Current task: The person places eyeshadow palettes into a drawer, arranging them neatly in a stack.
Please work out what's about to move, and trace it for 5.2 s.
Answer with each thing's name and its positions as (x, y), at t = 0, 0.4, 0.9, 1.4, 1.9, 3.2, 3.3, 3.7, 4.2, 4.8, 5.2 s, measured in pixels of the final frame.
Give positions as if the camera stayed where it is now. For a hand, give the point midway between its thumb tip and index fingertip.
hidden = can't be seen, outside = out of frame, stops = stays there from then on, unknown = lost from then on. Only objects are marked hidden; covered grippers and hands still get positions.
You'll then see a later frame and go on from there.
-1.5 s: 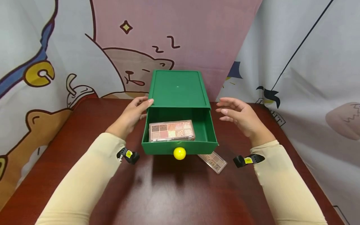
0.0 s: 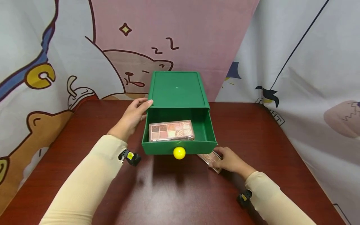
brown eyeshadow palette with lettering: (209, 159) (209, 158) (216, 155) (225, 139) (231, 122) (208, 94) (204, 93) (186, 101) (174, 114) (171, 123) (170, 127)
right hand: (215, 158) (216, 161) (221, 156) (231, 141) (240, 127) (217, 95) (213, 95) (196, 102) (184, 113) (178, 121) (177, 125)

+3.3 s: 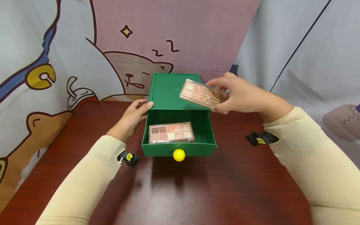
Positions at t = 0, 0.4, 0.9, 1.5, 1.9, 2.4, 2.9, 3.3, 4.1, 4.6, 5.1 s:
brown eyeshadow palette with lettering: (204, 96) (186, 103) (174, 115) (171, 125) (170, 129) stops
right hand: (213, 98) (196, 105) (184, 115) (178, 123) (177, 127) (175, 129) (178, 123) (195, 111) (225, 126) (215, 149) (202, 165)

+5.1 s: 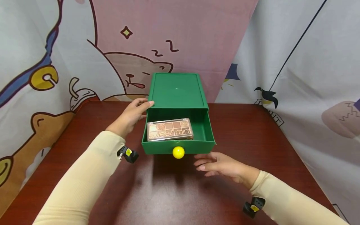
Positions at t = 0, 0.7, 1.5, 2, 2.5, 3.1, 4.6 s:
brown eyeshadow palette with lettering: (170, 129) (170, 129) (170, 129) (170, 128) (170, 120) (170, 113) hidden
green drawer with yellow knob: (178, 132) (178, 132) (178, 132) (178, 131) (178, 124) (178, 116) (177, 111)
right hand: (202, 163) (184, 163) (181, 154) (180, 152) (181, 141) (180, 129) (180, 117)

